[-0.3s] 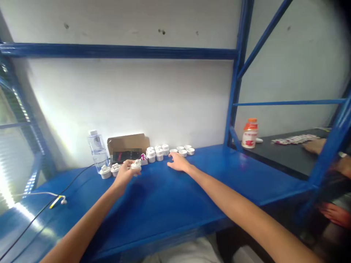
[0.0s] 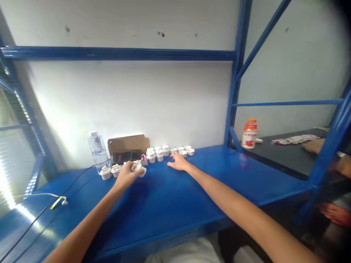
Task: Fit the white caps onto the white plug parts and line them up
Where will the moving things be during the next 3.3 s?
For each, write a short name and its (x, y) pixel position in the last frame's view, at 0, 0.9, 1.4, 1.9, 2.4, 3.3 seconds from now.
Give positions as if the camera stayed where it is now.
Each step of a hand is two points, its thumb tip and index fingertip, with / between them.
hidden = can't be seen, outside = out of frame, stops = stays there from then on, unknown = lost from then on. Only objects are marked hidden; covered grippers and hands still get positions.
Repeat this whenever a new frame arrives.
white plug part: (139, 169) (107, 184) (105, 174) stops
white plug part: hidden (167, 153) (168, 163) (158, 171) (159, 167) (139, 163)
white round cap: hidden (165, 151) (164, 160) (157, 171) (161, 168) (171, 159)
left hand: (143, 170)/(138, 167) (115, 178)/(107, 179) (146, 172)/(144, 170) (161, 177)/(160, 166) (162, 171)/(156, 168) (142, 167)/(135, 162)
right hand: (168, 164)/(169, 157) (165, 157)/(165, 149) (165, 167)/(167, 158) (155, 163)/(158, 174) (158, 158)/(159, 166) (171, 162)/(173, 156)

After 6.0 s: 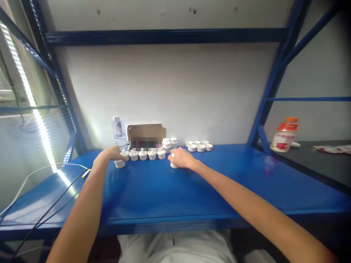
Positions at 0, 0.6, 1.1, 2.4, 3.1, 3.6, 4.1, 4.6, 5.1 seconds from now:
white plug part: (174, 162) (171, 152) hidden (154, 164) (134, 160) stops
white plug part: hidden hidden hidden hidden (173, 144) (168, 165) (171, 155) (162, 152) (163, 156)
white round cap: (173, 155) (172, 154) (175, 146) (182, 143) stops
white round cap: hidden hidden hidden hidden (173, 140) (168, 162) (165, 154) (169, 151) (176, 154)
left hand: (127, 159)/(120, 153) (172, 159)/(169, 153) unknown
right hand: (170, 157)/(173, 160) (166, 147)/(169, 156) (173, 152)/(174, 145) (174, 156)/(177, 155) (176, 148)/(172, 141) (168, 169)/(169, 162) (169, 147)/(167, 158) (166, 160)/(165, 148) (174, 159)/(175, 152)

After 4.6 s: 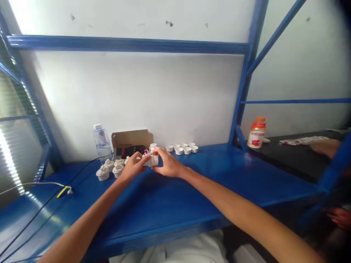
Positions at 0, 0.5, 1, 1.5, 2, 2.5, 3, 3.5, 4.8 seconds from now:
white plug part: (148, 160) (149, 164) (146, 168) (146, 171) (142, 173) (128, 171) (125, 171) (122, 171) (122, 171)
white plug part: hidden hidden hidden hidden (155, 153) (155, 151) (149, 166) (150, 159) (143, 161)
white round cap: (155, 159) (163, 160) (171, 155) (171, 152) (171, 152) (171, 152) (171, 152) (171, 152) hidden
white round cap: hidden hidden hidden hidden (155, 149) (154, 148) (148, 162) (145, 160) (162, 156)
left hand: (151, 155)/(145, 161) (152, 162)/(146, 163) (151, 176)/(151, 166) (150, 175)/(149, 169) (144, 168)/(141, 168) (131, 165)/(127, 165) (145, 160)/(141, 163) (154, 162)/(147, 161) (147, 161)/(148, 158)
right hand: (153, 168)/(152, 155) (162, 165)/(163, 158) (171, 158)/(172, 152) (168, 163)/(167, 159) (167, 163)/(166, 157) (156, 158)/(153, 149) (148, 157)/(152, 165) (152, 151)/(153, 161) (162, 159)/(165, 158)

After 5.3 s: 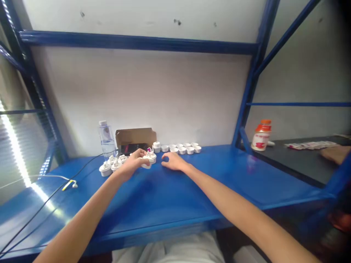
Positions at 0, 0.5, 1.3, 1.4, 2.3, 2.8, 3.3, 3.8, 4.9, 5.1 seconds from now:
white plug part: (147, 161) (146, 168) hidden hidden (140, 167) stops
white plug part: (157, 148) (157, 148) (157, 163) (158, 162) (146, 150) (147, 155) (149, 158) (150, 167) (149, 164) (149, 164)
white round cap: (157, 144) (157, 144) (155, 160) (154, 159) (166, 157) (166, 156) (167, 151) stops
left hand: (150, 162)/(148, 157) (148, 174)/(149, 163) (159, 167)/(159, 157) (160, 164)/(159, 156) (146, 150)/(142, 150) (150, 157)/(147, 151) (152, 160)/(152, 155) (151, 170)/(150, 162) (105, 150)/(107, 157) (113, 155)/(110, 159)
right hand: (163, 163)/(161, 159) (161, 155)/(157, 145) (157, 154)/(159, 163) (158, 152)/(158, 163) (166, 161)/(167, 155) (164, 161)/(164, 161) (163, 165)/(163, 161) (164, 165)/(161, 158) (149, 170)/(153, 150) (149, 170)/(153, 150)

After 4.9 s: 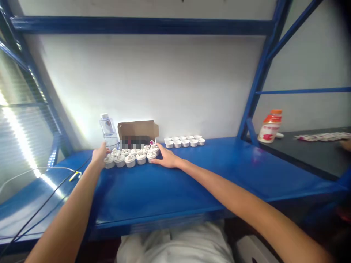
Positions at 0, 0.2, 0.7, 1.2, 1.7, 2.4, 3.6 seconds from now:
white plug part: (130, 160) (130, 160) (130, 160) (130, 160) (133, 161) (137, 158) (135, 159)
left hand: (108, 143)/(110, 150) (115, 148)/(113, 152) (119, 150)/(116, 151) unknown
right hand: (151, 162)/(155, 143) (152, 162)/(155, 143) (152, 162)/(155, 143) (152, 161)/(155, 142) (153, 162)/(154, 142) (153, 163)/(155, 142) (152, 163)/(157, 150)

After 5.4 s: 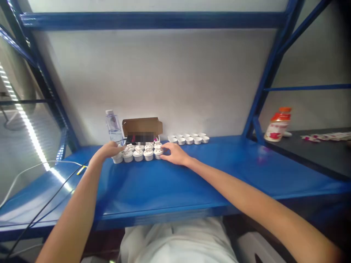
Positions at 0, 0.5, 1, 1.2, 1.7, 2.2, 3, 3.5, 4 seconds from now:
white plug part: (159, 153) (158, 153) (158, 153) (158, 154) (159, 154) (159, 155) (156, 146) (155, 143) (154, 146)
white round cap: (173, 141) (173, 141) (173, 141) (173, 141) (173, 141) (168, 143) (163, 142) (163, 143) (161, 145)
right hand: (160, 156)/(158, 149) (160, 154)/(160, 148) (160, 153)/(159, 149) (160, 153)/(158, 150) (168, 149)/(169, 132) (165, 147)/(166, 139) (164, 146)/(162, 141) (160, 146)/(160, 143) (158, 152)/(157, 142)

